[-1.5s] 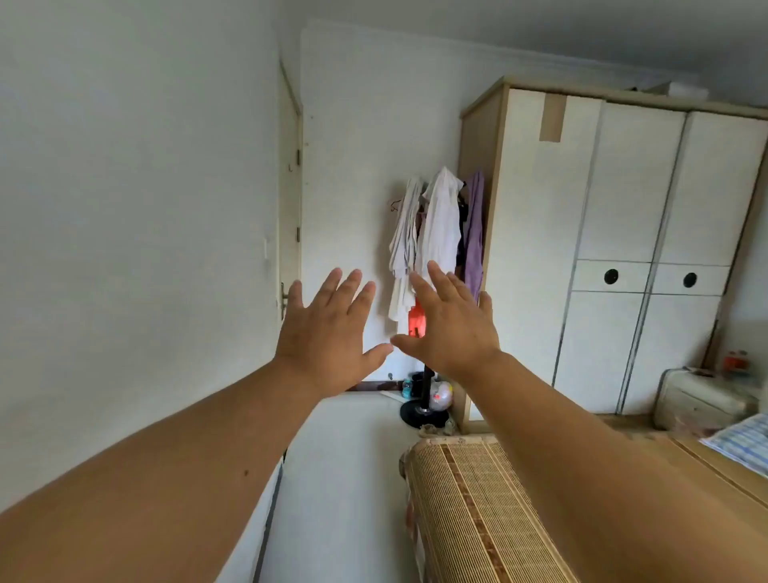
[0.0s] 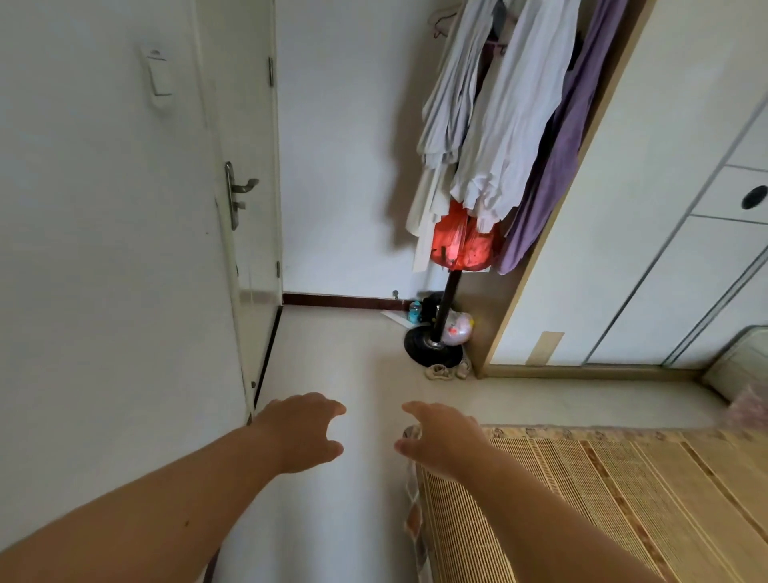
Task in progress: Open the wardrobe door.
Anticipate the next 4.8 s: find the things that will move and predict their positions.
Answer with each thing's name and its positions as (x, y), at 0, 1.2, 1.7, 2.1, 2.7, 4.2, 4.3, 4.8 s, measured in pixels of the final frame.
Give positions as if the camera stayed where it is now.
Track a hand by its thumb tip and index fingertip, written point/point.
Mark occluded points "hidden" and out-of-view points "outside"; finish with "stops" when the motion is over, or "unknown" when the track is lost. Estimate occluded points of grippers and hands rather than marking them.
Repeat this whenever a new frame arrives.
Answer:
white sliding wardrobe door with ribbed stripe: (636, 180) (636, 180) (636, 180) (636, 180) (636, 180) (671, 108) (671, 104) (678, 102)
left hand: (344, 441)/(347, 398) (432, 251)/(438, 244) (464, 245)/(475, 240) (533, 246)/(543, 244) (599, 251)/(607, 250) (670, 128)/(673, 99) (666, 126)/(669, 96) (670, 128)/(675, 98)
right hand: (396, 437)/(404, 397) (451, 261)/(455, 262) (487, 254)/(495, 255) (551, 251)/(559, 250) (615, 256)/(620, 256) (674, 133)/(695, 101) (666, 134)/(683, 102) (668, 133)/(683, 104)

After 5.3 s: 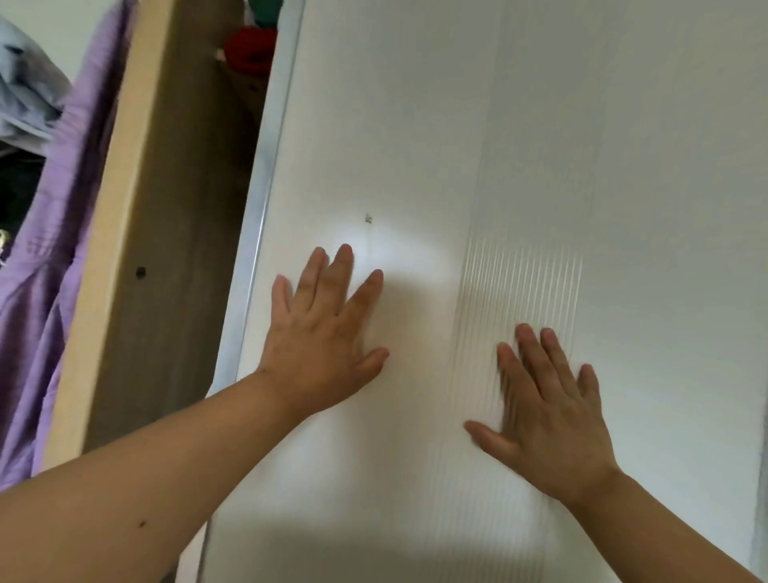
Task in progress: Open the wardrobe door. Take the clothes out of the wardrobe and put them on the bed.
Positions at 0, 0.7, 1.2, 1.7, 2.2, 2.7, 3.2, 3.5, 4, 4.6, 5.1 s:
white sliding wardrobe door with ribbed stripe: (504, 301) (569, 240) (594, 238) (691, 274) outside outside outside outside outside stops
left hand: (386, 346)/(373, 269) (339, 302)/(323, 241) (404, 350)/(383, 279) (491, 387)/(464, 301) (567, 429)/(544, 335) (632, 424)/(608, 334) (683, 413)/(667, 333) (678, 415)/(652, 328) (528, 425)/(525, 339) (226, 337)/(248, 281) (181, 232)/(188, 173)
right hand: (469, 418)/(506, 348) (408, 305)/(436, 247) (376, 250)/(406, 194) (462, 271)/(490, 207) (541, 292)/(570, 224) (601, 304)/(631, 236) (644, 309)/(675, 246) (644, 309)/(674, 248) (559, 343)/(561, 287) (259, 312)/(273, 263) (265, 257)/(287, 255)

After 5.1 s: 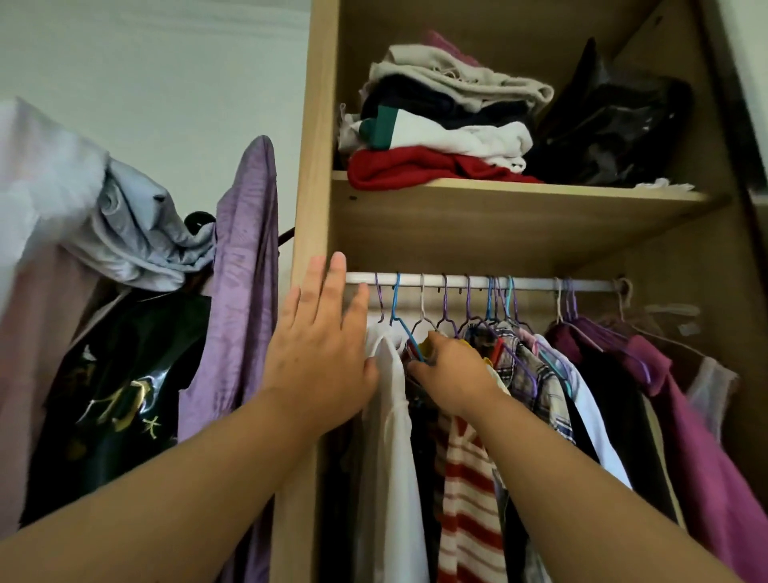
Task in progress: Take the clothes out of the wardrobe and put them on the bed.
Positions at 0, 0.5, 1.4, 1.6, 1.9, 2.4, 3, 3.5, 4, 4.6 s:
black-and-white checkered dress on blue hanger: (422, 445) (421, 426) (450, 459) (477, 501) (576, 571) outside hidden hidden hidden hidden
left hand: (367, 357)/(351, 293) (365, 353)/(346, 290) (368, 353)/(345, 294) (379, 364)/(358, 308) (534, 397)/(510, 317) outside unknown
right hand: (412, 362)/(426, 354) (425, 352)/(424, 354) (517, 329)/(507, 321) (600, 343)/(580, 330) outside unknown

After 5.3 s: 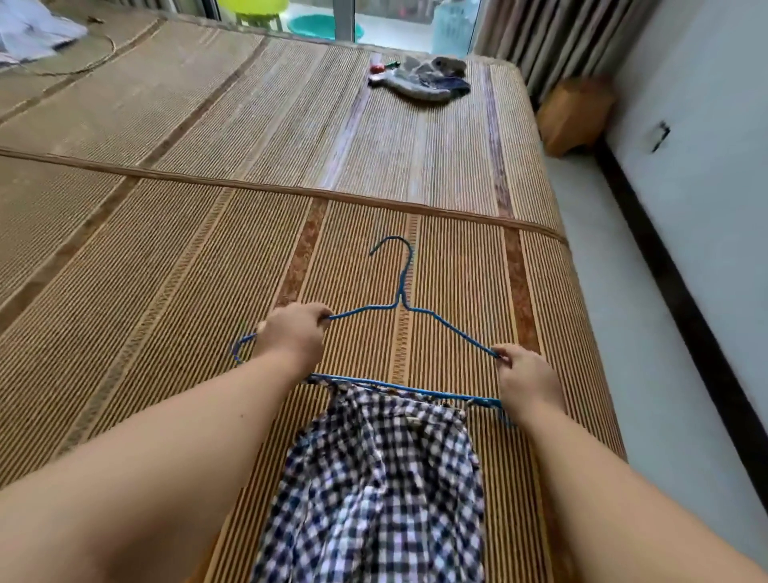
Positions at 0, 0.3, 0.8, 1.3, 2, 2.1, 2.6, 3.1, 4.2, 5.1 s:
black-and-white checkered dress on blue hanger: (378, 487) (379, 490) outside stops
left hand: (324, 312)/(332, 314) (347, 358)/(346, 312) unknown
right hand: (507, 356)/(495, 342) (482, 379)/(486, 343) unknown

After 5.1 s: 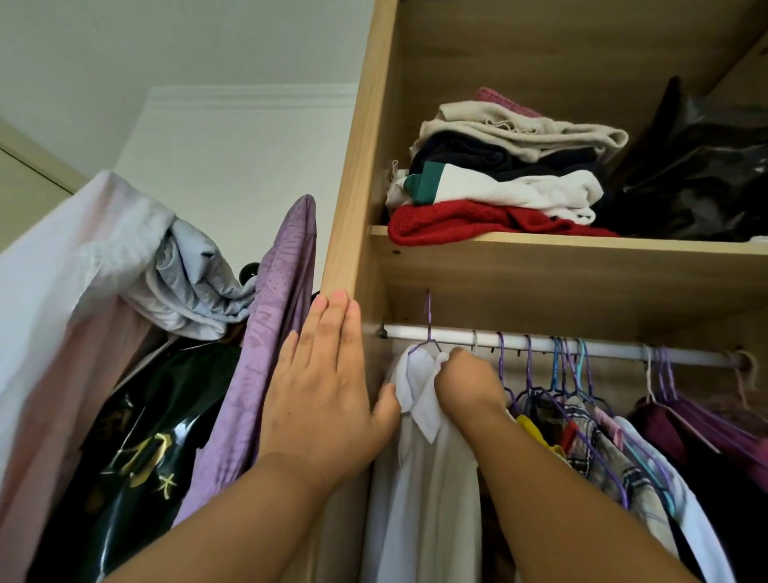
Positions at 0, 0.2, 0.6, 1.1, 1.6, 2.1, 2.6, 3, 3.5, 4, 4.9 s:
white collared shirt on purple hanger: (426, 481) (438, 491) outside hidden hidden hidden hidden hidden hidden hidden hidden
left hand: (382, 382)/(344, 308) (380, 383)/(341, 306) (400, 424)/(375, 338) outside unknown
right hand: (457, 367)/(453, 365) (473, 369)/(471, 371) (627, 451)/(608, 437) unknown

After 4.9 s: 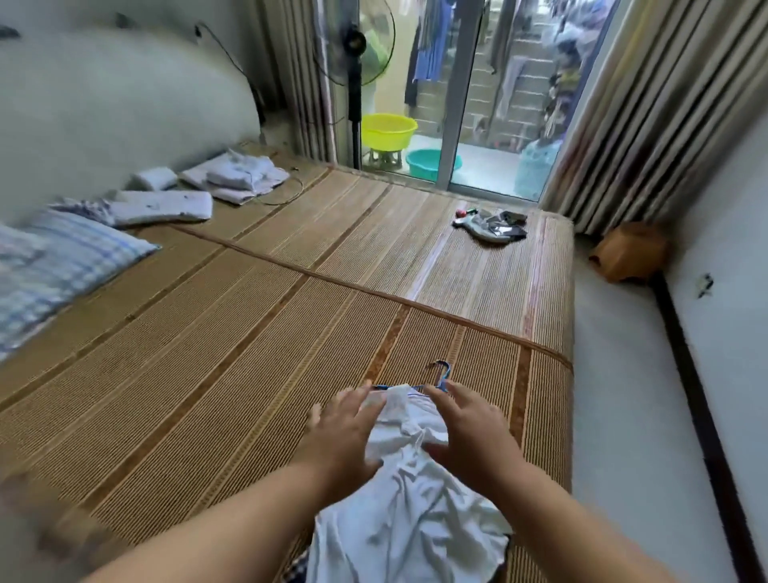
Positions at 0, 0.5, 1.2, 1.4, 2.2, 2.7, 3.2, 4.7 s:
right hand: (418, 440)/(423, 377) outside unknown

